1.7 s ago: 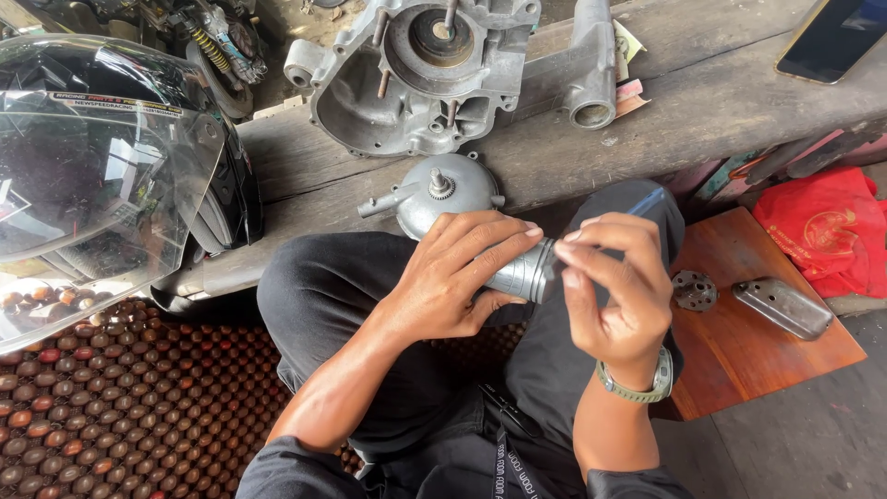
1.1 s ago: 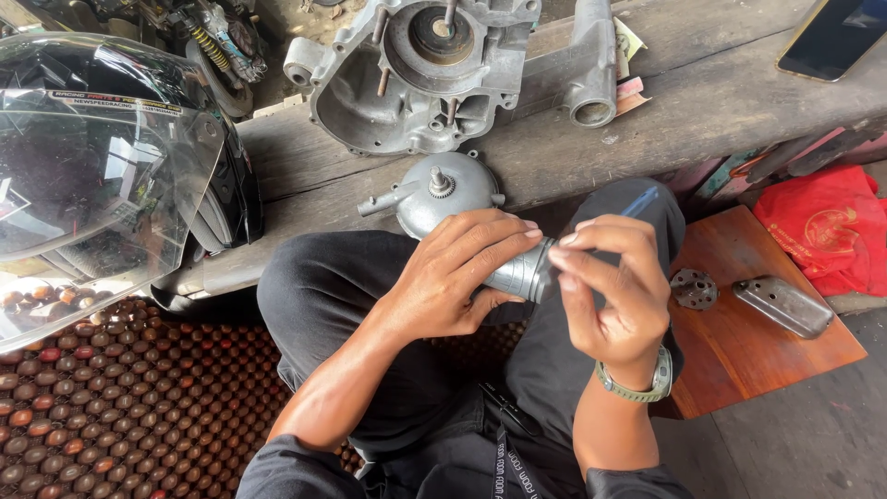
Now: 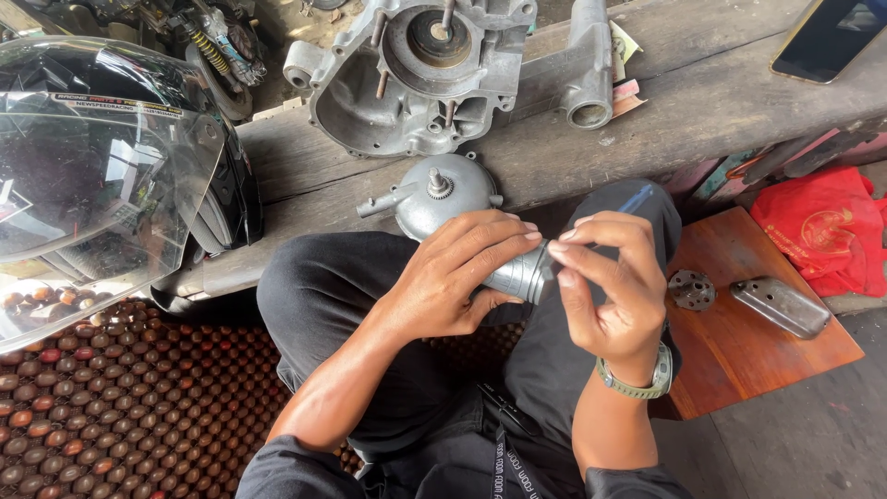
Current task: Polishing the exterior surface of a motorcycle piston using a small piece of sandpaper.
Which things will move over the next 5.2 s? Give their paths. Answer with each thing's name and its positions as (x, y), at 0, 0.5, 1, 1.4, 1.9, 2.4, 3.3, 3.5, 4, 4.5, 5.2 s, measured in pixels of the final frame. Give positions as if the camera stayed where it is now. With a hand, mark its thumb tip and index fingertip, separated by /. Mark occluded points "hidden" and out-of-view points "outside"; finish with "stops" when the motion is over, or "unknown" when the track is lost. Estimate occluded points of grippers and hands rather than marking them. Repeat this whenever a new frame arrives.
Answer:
grey metal piston: (518, 270) (518, 272) (516, 270) (518, 271) (522, 274) (514, 264) (501, 249) (502, 249) (497, 250) (499, 256) (505, 253)
small sandpaper piece on blue blade: (547, 266) (548, 265) (538, 291) (543, 284) (558, 255) (557, 259) (537, 281) (545, 264) (532, 282) (539, 264) (541, 262)
left hand: (527, 293)/(536, 236) (528, 294)/(538, 238) (527, 293)/(534, 236) (526, 292)/(535, 236) (524, 296)/(530, 242) (522, 288)/(520, 216) (524, 285)/(495, 197) (524, 285)/(497, 196) (524, 287)/(498, 195) (521, 296)/(496, 211) (512, 293)/(504, 201)
right hand: (564, 257)/(546, 243) (565, 257)/(544, 242) (555, 270)/(533, 258) (558, 266)/(536, 254) (578, 243)/(552, 230) (572, 249)/(551, 232) (548, 268)/(534, 256) (554, 255)/(542, 242) (545, 270)/(532, 260) (552, 257)/(537, 243) (555, 257)/(541, 238)

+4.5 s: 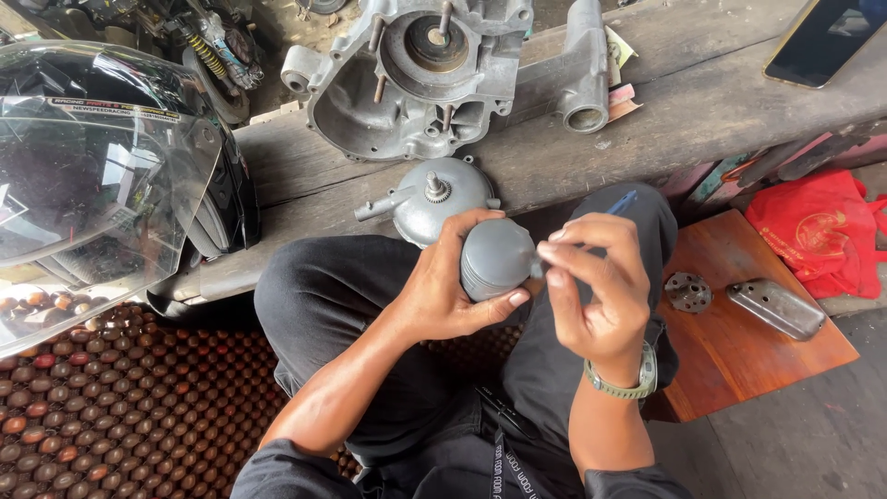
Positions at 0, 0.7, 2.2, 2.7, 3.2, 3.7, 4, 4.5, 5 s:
small sandpaper piece on blue blade: (538, 268) (540, 266) (553, 272) (553, 268) (551, 276) (556, 253) (555, 248) (541, 278) (547, 257)
left hand: (520, 299)/(494, 214) (510, 296)/(502, 205) (516, 303)/(513, 203) (505, 295)/(510, 206) (496, 281)/(505, 199) (502, 286)/(504, 197) (507, 287)/(504, 196) (513, 290)/(506, 198) (510, 291)/(499, 201)
right hand: (551, 261)/(535, 246) (553, 260)/(539, 242) (565, 264)/(551, 247) (566, 257)/(550, 242) (561, 265)/(548, 248) (571, 246)/(555, 231) (570, 241)/(554, 226) (553, 265)/(539, 253) (557, 249)/(544, 234)

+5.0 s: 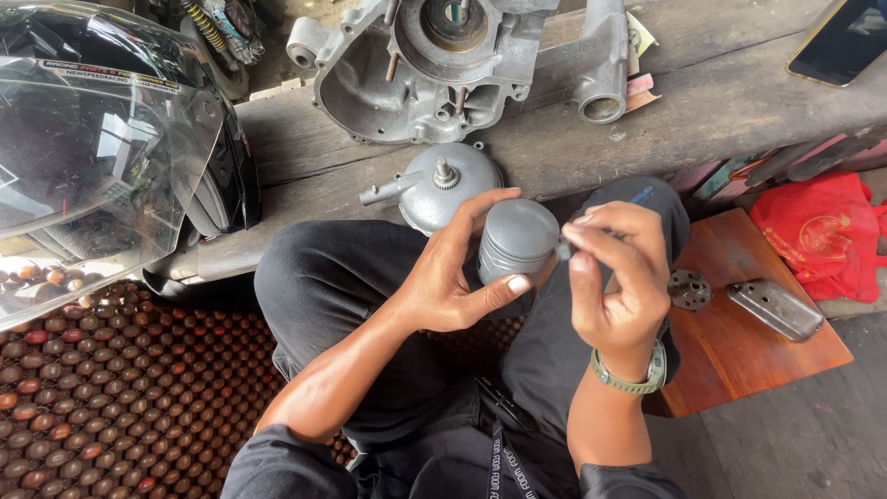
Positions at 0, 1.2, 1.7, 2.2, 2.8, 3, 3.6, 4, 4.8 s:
small sandpaper piece on blue blade: (564, 251) (548, 273) (554, 253) (543, 261) (548, 245) (552, 250) (543, 265) (552, 252) (558, 245)
left hand: (523, 285)/(515, 190) (531, 289)/(504, 193) (527, 284)/(490, 193) (535, 275)/(495, 185) (510, 278)/(500, 177) (510, 281)/(497, 182) (518, 279)/(494, 183) (524, 281)/(492, 186) (526, 282)/(492, 195)
right hand: (575, 243)/(562, 227) (558, 263)/(545, 246) (565, 245)/(553, 231) (553, 251)/(542, 235) (562, 240)/(549, 223) (563, 244)/(552, 225) (559, 251)/(547, 236) (566, 241)/(552, 227) (569, 238)/(558, 223)

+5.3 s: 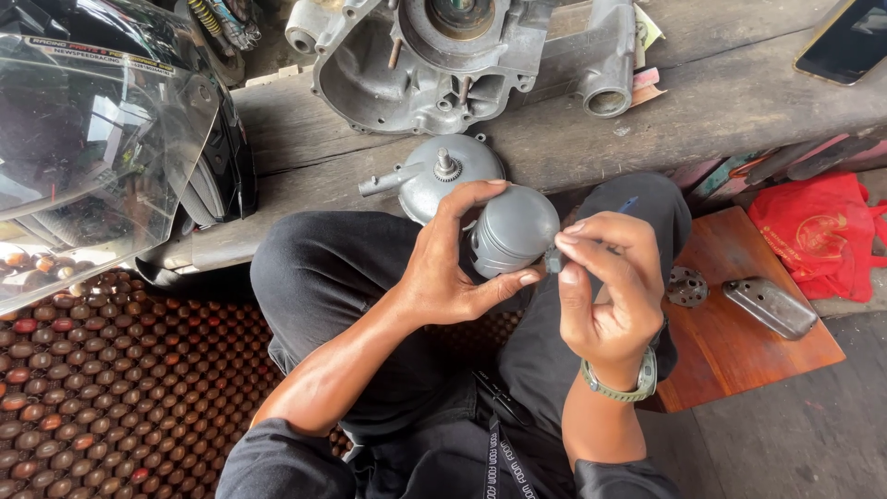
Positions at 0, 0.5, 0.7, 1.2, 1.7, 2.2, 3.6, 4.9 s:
small sandpaper piece on blue blade: (553, 261) (569, 240) (556, 256) (563, 244) (544, 262) (559, 239) (558, 240) (548, 255)
left hand: (532, 274)/(494, 184) (532, 273)/(496, 187) (531, 268)/(492, 183) (530, 268)/(495, 189) (528, 261)/(491, 186) (531, 258)/(497, 186) (531, 253)/(515, 192) (521, 244)/(510, 193)
right hand: (565, 249)/(555, 232) (576, 235)/(570, 220) (564, 250)/(558, 232) (569, 242)/(565, 226) (555, 256)/(550, 239) (570, 235)/(562, 221) (568, 237)/(559, 219) (558, 247)/(549, 231)

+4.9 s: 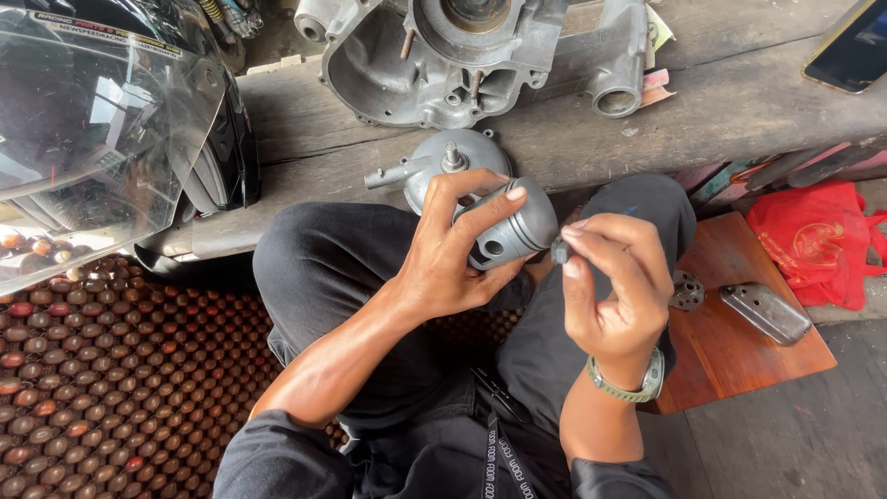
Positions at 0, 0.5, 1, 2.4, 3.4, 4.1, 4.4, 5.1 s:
grey metal piston: (510, 226) (515, 225) (527, 232) (527, 236) (532, 247) stops
small sandpaper piece on blue blade: (560, 252) (557, 259) (551, 273) (543, 277) (558, 264) (568, 252) (568, 252) (552, 270)
left hand: (531, 241)/(525, 188) (530, 241)/(534, 191) (537, 247)/(561, 205) (530, 240)/(548, 201) (529, 243)/(552, 213) stops
right hand: (571, 244)/(562, 227) (570, 252)/(557, 233) (564, 257)/(551, 239) (557, 261)/(543, 243) (570, 255)/(560, 231) (586, 241)/(571, 221) (586, 243)/(573, 221) (566, 257)/(553, 235)

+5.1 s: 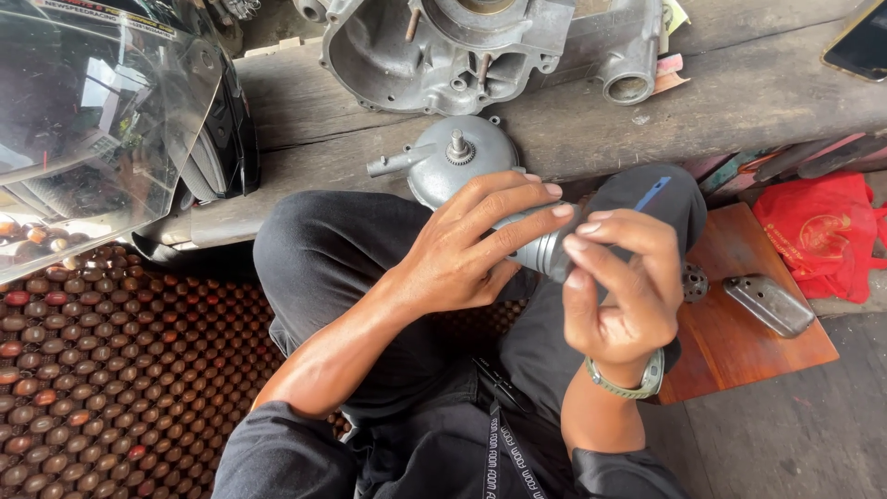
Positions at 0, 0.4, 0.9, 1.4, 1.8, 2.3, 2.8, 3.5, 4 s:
small sandpaper piece on blue blade: (561, 266) (567, 261) (568, 259) (558, 277) (563, 266) (574, 252) (548, 284) (550, 280) (568, 255)
right hand: (576, 252)/(563, 229) (585, 249)/(571, 227) (583, 249)/(572, 225) (574, 263)/(562, 241) (580, 255)/(569, 231) (590, 242)/(578, 220) (570, 270)/(551, 250) (572, 263)/(554, 247) (590, 245)/(570, 223)

